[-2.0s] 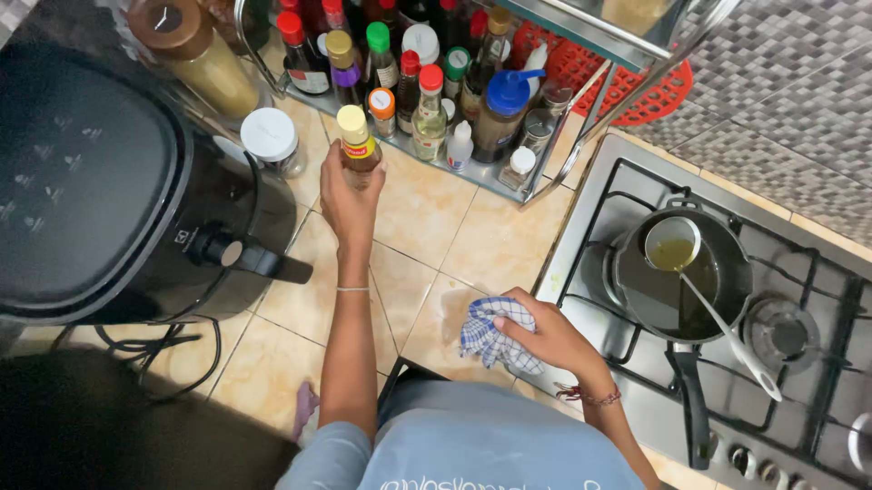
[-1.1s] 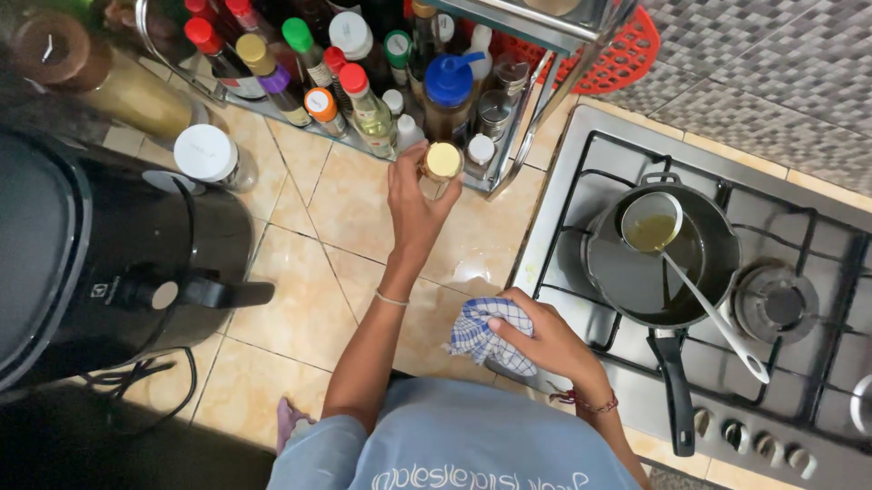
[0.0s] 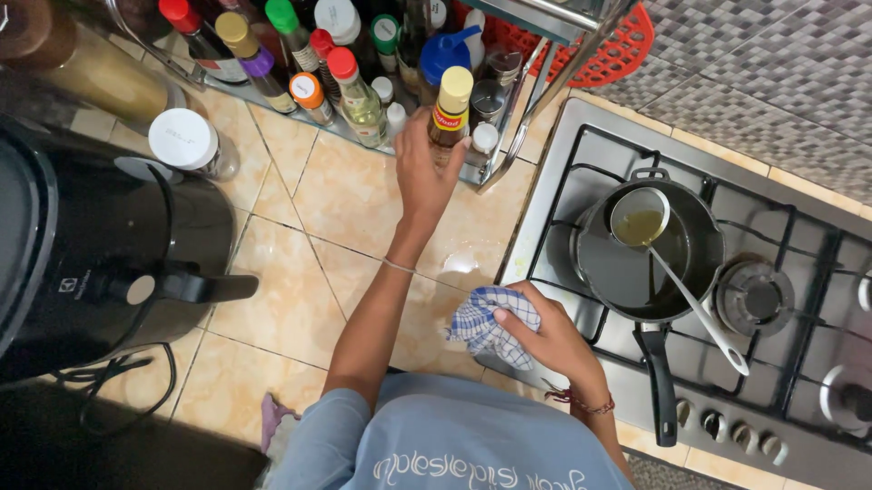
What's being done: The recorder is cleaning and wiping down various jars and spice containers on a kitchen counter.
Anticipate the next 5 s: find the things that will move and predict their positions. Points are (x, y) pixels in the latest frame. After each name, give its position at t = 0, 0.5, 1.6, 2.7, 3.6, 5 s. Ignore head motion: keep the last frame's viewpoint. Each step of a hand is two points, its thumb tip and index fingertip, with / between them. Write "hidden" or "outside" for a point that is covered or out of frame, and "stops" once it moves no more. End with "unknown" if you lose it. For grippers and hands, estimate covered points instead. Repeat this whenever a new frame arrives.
yellow-capped sauce bottle: (448, 120) (445, 123) (453, 161) stops
blue and white checked cloth: (490, 327) (492, 326) (465, 380) (448, 459) (513, 362) (491, 411)
black-lidded jar of tan powder: outside outside outside outside outside (450, 376)
left hand: (467, 140)/(432, 108) (465, 146)/(423, 111) (410, 355)/(422, 345) (449, 427)/(436, 382) (509, 344)/(500, 324) (413, 402)/(457, 342)
right hand: (497, 314)/(501, 301) (497, 315)/(502, 302) (511, 349)/(494, 320) (538, 387)/(427, 376) (582, 312)/(492, 289) (530, 481)/(493, 389)

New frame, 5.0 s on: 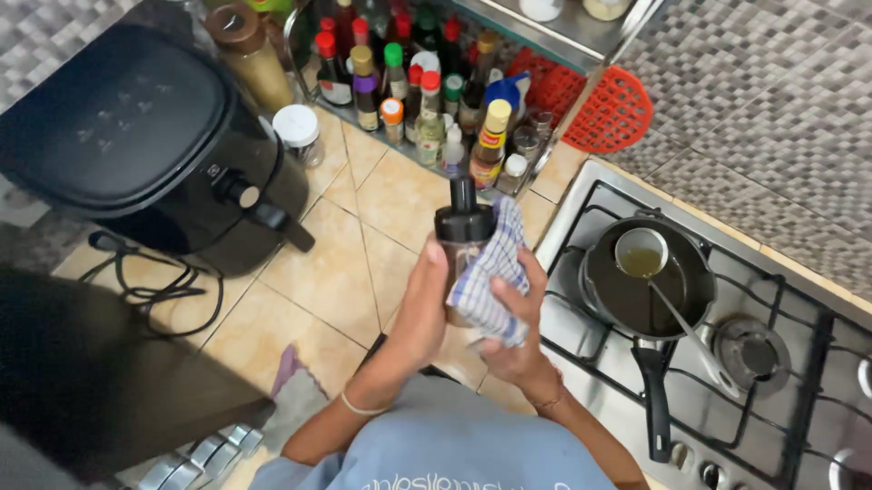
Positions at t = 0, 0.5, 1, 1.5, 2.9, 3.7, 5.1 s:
blue and white checked cloth: (490, 279) (436, 297) (416, 336) (425, 319) (424, 319) (424, 330) (408, 344)
black-lidded jar of tan powder: (463, 252) (407, 307) (374, 309) (388, 322) (384, 320) (378, 345) (332, 238)
left hand: (436, 249)/(472, 231) (378, 293)/(403, 262) (347, 335)/(376, 266) (348, 340)/(381, 279) (352, 326)/(379, 276) (355, 366)/(396, 300) (373, 246)/(322, 218)
right hand: (514, 329)/(494, 273) (440, 340)/(435, 293) (405, 387)/(401, 348) (427, 358)/(431, 306) (434, 349)/(430, 306) (416, 362)/(418, 320) (404, 354)/(404, 338)

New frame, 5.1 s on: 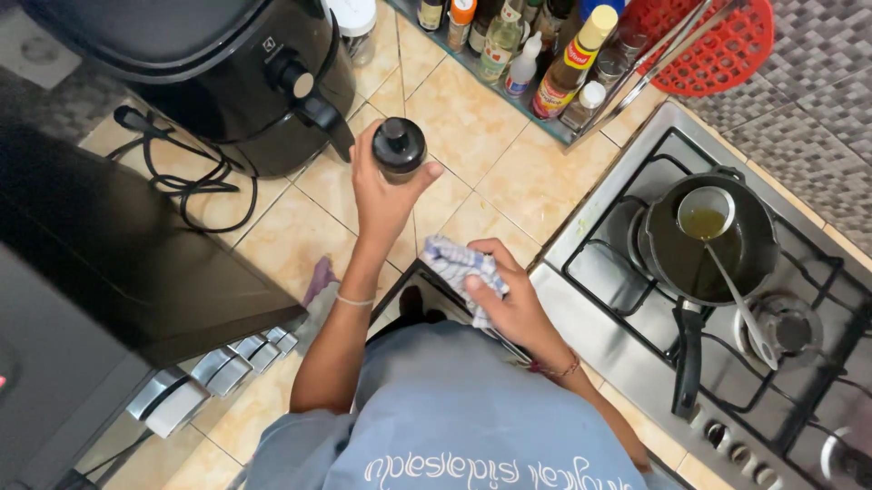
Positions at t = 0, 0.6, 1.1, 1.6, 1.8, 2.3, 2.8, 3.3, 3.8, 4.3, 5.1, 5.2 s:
blue and white checked cloth: (466, 275) (527, 288) (550, 296) (583, 311) (593, 277) (517, 249) (515, 268) (551, 267) (572, 266) (499, 288) (482, 265) (470, 277)
black-lidded jar of white powder: hidden hidden hidden hidden outside (490, 185) (463, 237) (485, 271) (498, 297) (453, 241) (416, 271) (439, 289)
left hand: (442, 165)/(389, 125) (433, 160)/(397, 131) outside unknown
right hand: (463, 284)/(461, 268) (571, 264)/(540, 246) (600, 285)/(573, 258) (634, 308)/(604, 282) (636, 282)/(613, 253) (528, 263)/(541, 229) (504, 305)/(500, 275) (545, 283)/(552, 242) (573, 294)/(585, 256) (507, 310)/(504, 278) (482, 288)/(470, 258) (487, 266)/(455, 252)

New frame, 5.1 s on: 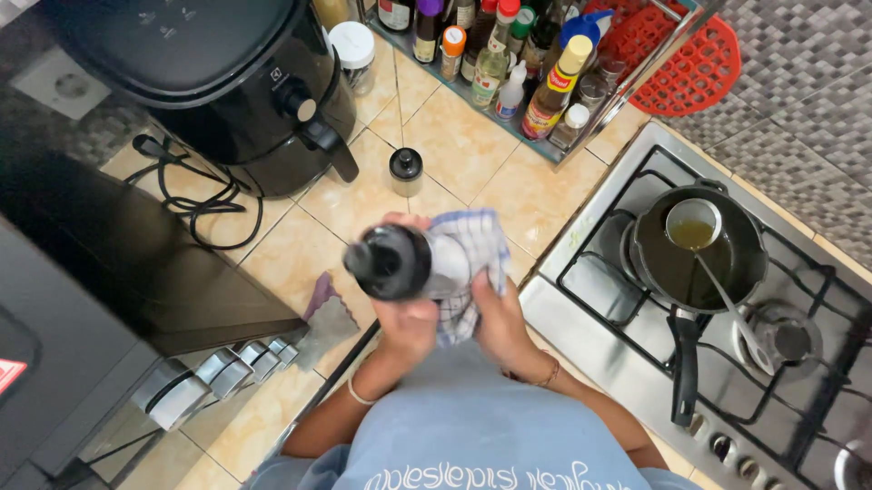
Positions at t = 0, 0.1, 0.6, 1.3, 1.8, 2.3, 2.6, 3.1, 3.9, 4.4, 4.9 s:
blue and white checked cloth: (471, 265) (462, 279) (504, 283) (531, 282) (565, 312) (573, 316) (573, 318) (574, 291) (536, 274) (504, 296) (511, 330)
black-lidded jar of white powder: (406, 264) (426, 279) (347, 221) (370, 202) stops
black-lidded jar of cream powder: hidden hidden hidden hidden hidden outside outside (519, 176) (480, 261) (477, 237) (466, 267)
left hand: (409, 294)/(388, 221) (441, 322)/(373, 238) (377, 230)/(328, 204) (446, 207)/(437, 202) unknown
right hand: (472, 287)/(460, 259) (477, 267)/(448, 256) (529, 260)/(500, 246) (561, 258)/(533, 244) (601, 298)/(571, 282) (612, 302)/(582, 286) (613, 304)/(581, 286) (612, 281)/(584, 258) (499, 309)/(504, 238) (481, 317)/(499, 290) (481, 341)/(498, 321)

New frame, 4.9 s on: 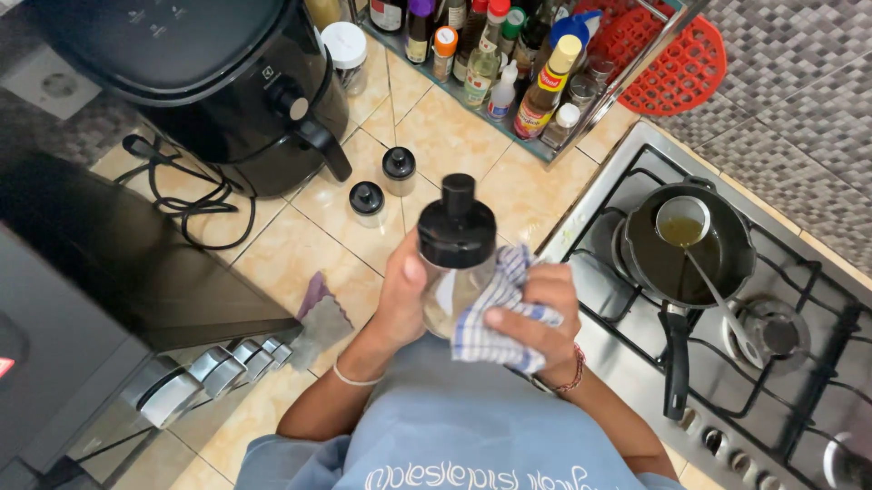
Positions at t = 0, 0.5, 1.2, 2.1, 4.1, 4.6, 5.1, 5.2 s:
blue and white checked cloth: (501, 318) (467, 280) (445, 271) (448, 243) (563, 281) (565, 284) (554, 278) (571, 267)
black-lidded jar of cream powder: (456, 259) (424, 254) (410, 234) (383, 232) (331, 226) stops
black-lidded jar of orange-brown powder: hidden hidden hidden hidden outside outside outside (579, 59)
left hand: (407, 266)/(460, 217) (412, 275)/(419, 212) (386, 246)/(397, 197) (378, 278)/(360, 187) outside outside outside (588, 96)/outside
right hand: (473, 331)/(488, 309) (457, 297)/(465, 261) (439, 280)/(445, 252) (444, 243)/(432, 224) (605, 262)/(576, 238) (607, 269)/(579, 246) (593, 260)/(566, 235) (610, 260)/(595, 232)

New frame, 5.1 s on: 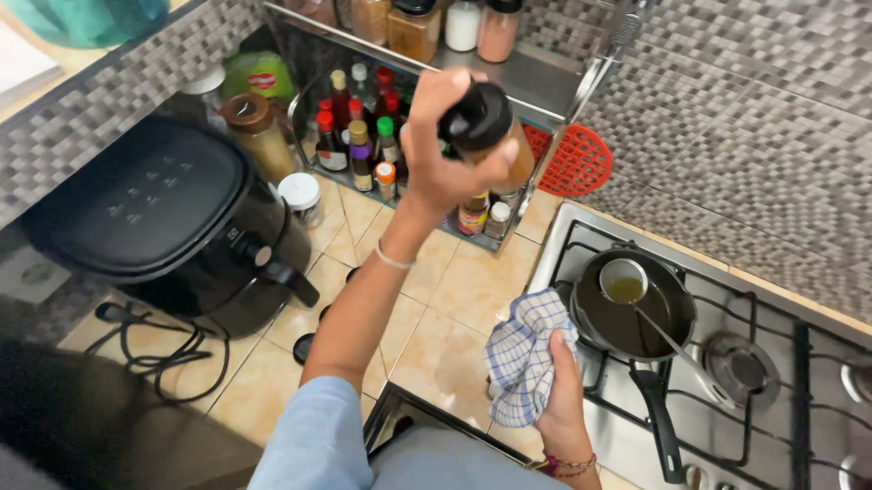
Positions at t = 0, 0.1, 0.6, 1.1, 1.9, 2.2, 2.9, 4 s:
blue and white checked cloth: (529, 357) (539, 344) (493, 348) (461, 377) (471, 375) (444, 402) (439, 419) (481, 353)
black-lidded jar of orange-brown powder: (490, 136) (468, 208) (422, 336) (418, 330) (423, 362) (397, 353) (403, 358) (432, 366)
left hand: (511, 137)/(461, 82) (495, 215)/(441, 158) (449, 351)/(376, 298) (433, 354)/(392, 289) (398, 370)/(391, 326) (361, 365)/(371, 310) (363, 386)/(402, 317) (399, 346)/(417, 314)
right hand: (558, 332)/(529, 313) (571, 330)/(552, 306) (467, 374)/(471, 322) (438, 413)/(454, 365) (447, 393)/(459, 363) (424, 417)/(431, 393) (422, 433)/(428, 414) (469, 365)/(474, 336)

